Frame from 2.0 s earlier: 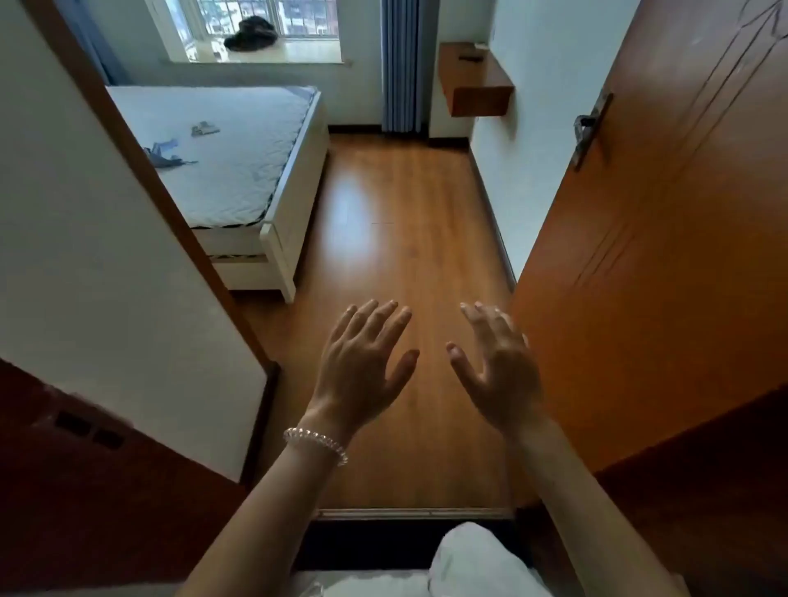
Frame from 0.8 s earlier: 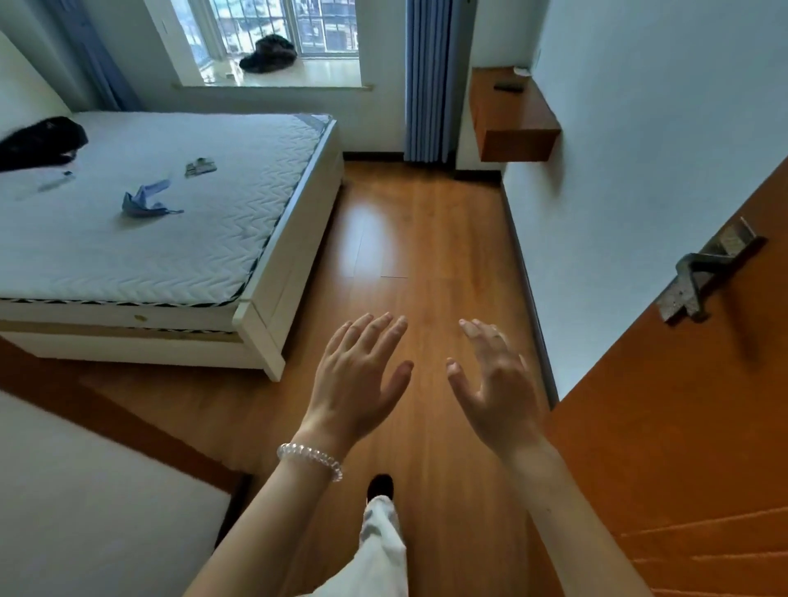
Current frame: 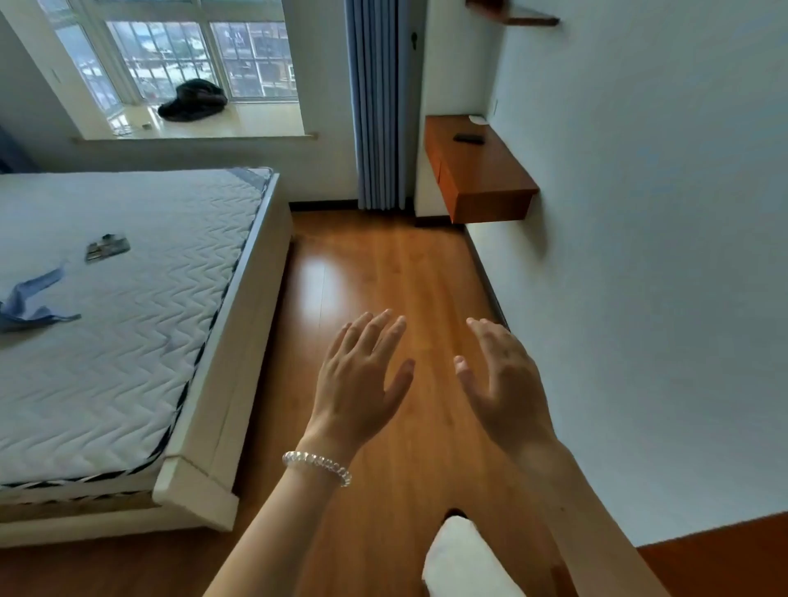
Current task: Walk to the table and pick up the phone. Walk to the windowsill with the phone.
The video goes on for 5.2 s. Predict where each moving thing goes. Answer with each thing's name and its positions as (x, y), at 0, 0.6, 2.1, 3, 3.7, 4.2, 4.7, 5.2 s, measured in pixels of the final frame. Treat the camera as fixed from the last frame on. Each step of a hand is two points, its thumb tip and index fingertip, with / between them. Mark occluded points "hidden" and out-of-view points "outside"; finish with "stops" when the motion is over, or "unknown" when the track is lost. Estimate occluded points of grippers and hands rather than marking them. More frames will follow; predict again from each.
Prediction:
black smartphone: (469, 138) (469, 138) (469, 138) (469, 138) (469, 138) (469, 138) (462, 139) (441, 109)
left hand: (409, 357)/(401, 321) (438, 192)/(431, 179) (412, 85)/(409, 84) (425, 76)/(426, 74) (433, 84)/(437, 79) (441, 96)/(444, 92) (441, 96)/(444, 90) (429, 89)/(429, 84)
right hand: (456, 355)/(467, 320) (465, 193)/(471, 181) (424, 91)/(431, 88) (439, 83)/(446, 81) (441, 90)/(453, 75) (459, 136)/(463, 124) (462, 139)/(466, 132) (442, 112)/(446, 103)

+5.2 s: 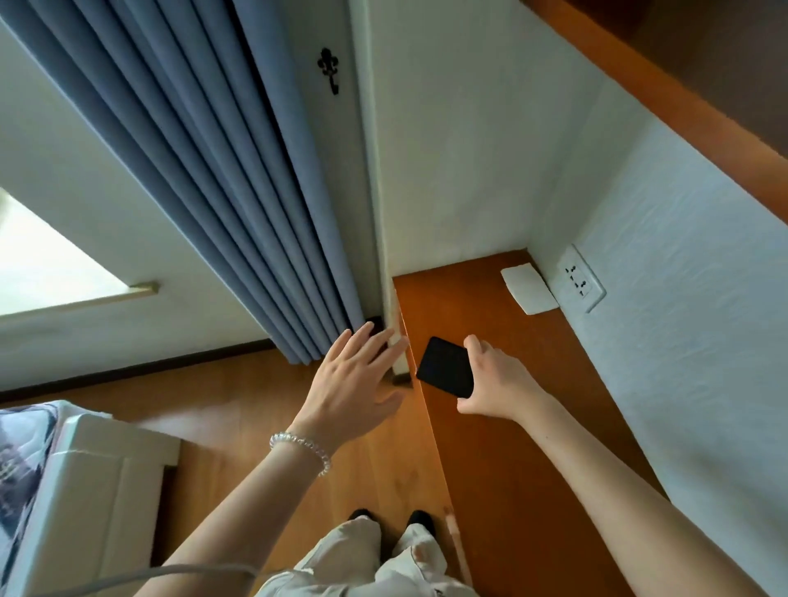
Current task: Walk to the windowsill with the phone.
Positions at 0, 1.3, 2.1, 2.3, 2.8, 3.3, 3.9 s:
black smartphone: (451, 368) outside outside outside outside outside outside
left hand: (407, 386)/(405, 336) outside outside outside outside outside outside
right hand: (457, 400)/(463, 349) outside outside outside outside outside outside

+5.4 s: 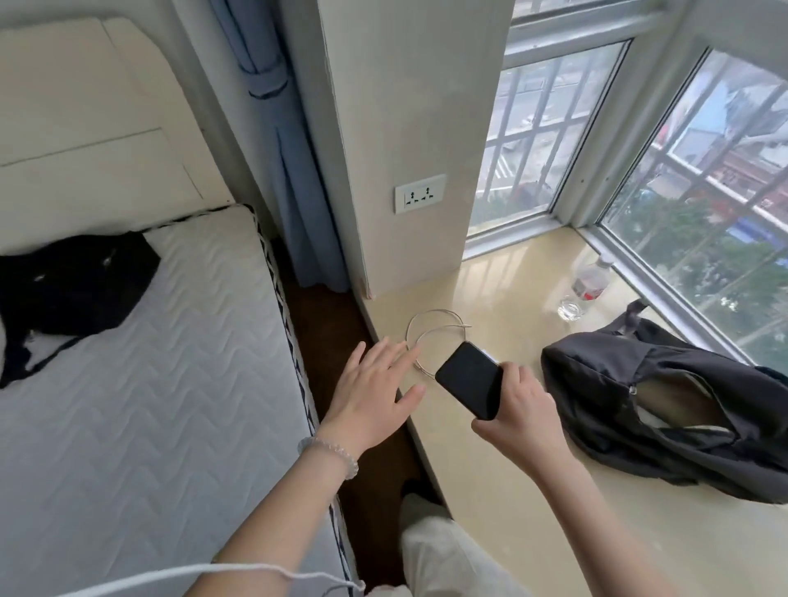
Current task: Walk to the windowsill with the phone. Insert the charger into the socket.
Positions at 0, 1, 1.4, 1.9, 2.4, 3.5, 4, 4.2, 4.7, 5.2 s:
black smartphone: (473, 380) (529, 342) (513, 390) (510, 391) (511, 389) (503, 385) stops
white charger plug: (483, 368) (483, 368) (483, 368) (488, 367) (488, 366) (465, 236) (427, 210) (424, 214) stops
white charging cable: (433, 327) (433, 327) (433, 327) (433, 327) (433, 327) (453, 339) (442, 314) stops
left hand: (420, 380)/(417, 340) (465, 324)/(473, 307) (485, 366)/(485, 349) (487, 375)/(484, 360) (486, 373)/(484, 361) (479, 244)/(462, 235) (435, 212)/(437, 225) (428, 214)/(431, 228) (423, 216)/(427, 231) (420, 212)/(422, 226)
right hand: (485, 420)/(499, 384) (504, 360)/(546, 355) (495, 399)/(520, 405) (497, 400)/(524, 403) (495, 395)/(529, 395) (460, 248)/(463, 237) (426, 218)/(422, 213) (420, 215)/(421, 218) (421, 223)/(422, 224) (417, 222)/(421, 224)

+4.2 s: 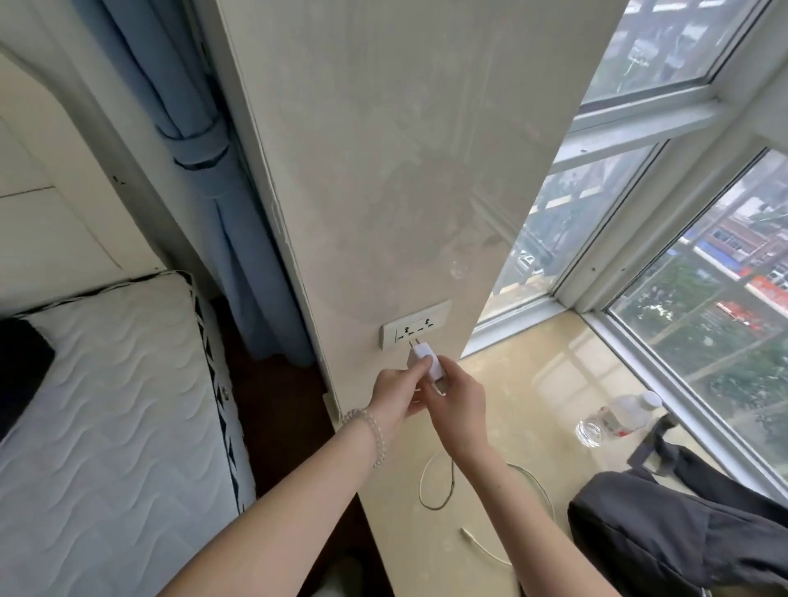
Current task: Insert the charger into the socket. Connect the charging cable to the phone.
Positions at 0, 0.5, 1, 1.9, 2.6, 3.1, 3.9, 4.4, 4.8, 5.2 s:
black smartphone: (535, 583) (535, 583) (535, 583) (535, 583) (535, 583) (535, 583) (535, 583) (535, 583) (535, 583) (537, 562)
white charger plug: (426, 361) (420, 356) (416, 354) (414, 352) (412, 346) (412, 353) stops
white charging cable: (449, 496) (449, 486) (444, 484) (425, 467) (429, 473) (445, 446) (483, 444) (490, 446) (489, 441) (480, 433)
left hand: (432, 364)/(435, 378) (423, 356)/(427, 372) (418, 350)/(421, 366) (413, 344)/(413, 354) (417, 346)/(421, 354) (448, 416)/(437, 410) (478, 513)/(475, 508) (496, 518)/(498, 511) (505, 507)/(508, 511) (512, 501)/(511, 510)
right hand: (424, 372)/(427, 381) (422, 371)/(423, 373) (415, 368)/(422, 374) (410, 362)/(415, 366) (407, 362)/(415, 357) (433, 444)/(464, 406) (477, 547)/(473, 535) (500, 531)/(497, 527) (513, 559)/(534, 538) (516, 576)/(559, 562)

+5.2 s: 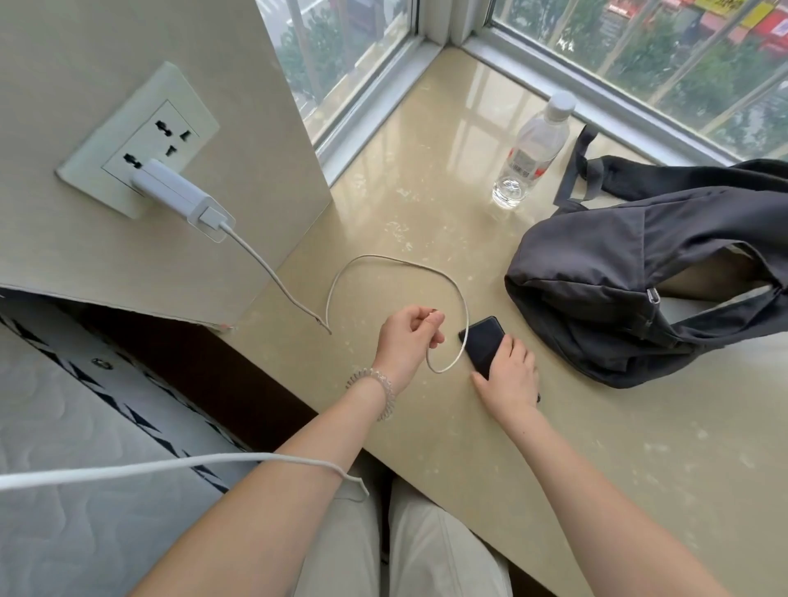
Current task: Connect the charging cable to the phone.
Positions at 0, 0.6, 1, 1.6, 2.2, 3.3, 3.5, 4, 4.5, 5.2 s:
black smartphone: (489, 348) (489, 355) (542, 395) (569, 479) (591, 498) (457, 318) (440, 291) (426, 250) (377, 209) (355, 219)
white charging cable: (376, 257) (344, 275) (279, 346) (326, 450) (334, 450) (335, 454) (350, 444) (356, 424) (364, 400) (377, 363)
left hand: (437, 313)/(439, 322) (453, 317)/(466, 327) (471, 318)/(489, 326) (472, 367)/(494, 391) (471, 363)/(478, 379) (376, 356)/(387, 317) (377, 348)/(389, 322) (427, 301)/(387, 266) (385, 257)/(357, 230) (361, 247)/(347, 234)
right hand: (473, 371)/(509, 337) (479, 393)/(510, 333) (525, 421)/(559, 322) (541, 476)/(580, 348) (563, 484)/(582, 343) (525, 338)/(544, 243) (477, 306)/(464, 291) (437, 287)/(427, 273) (391, 257)/(376, 249) (380, 254)/(352, 229)

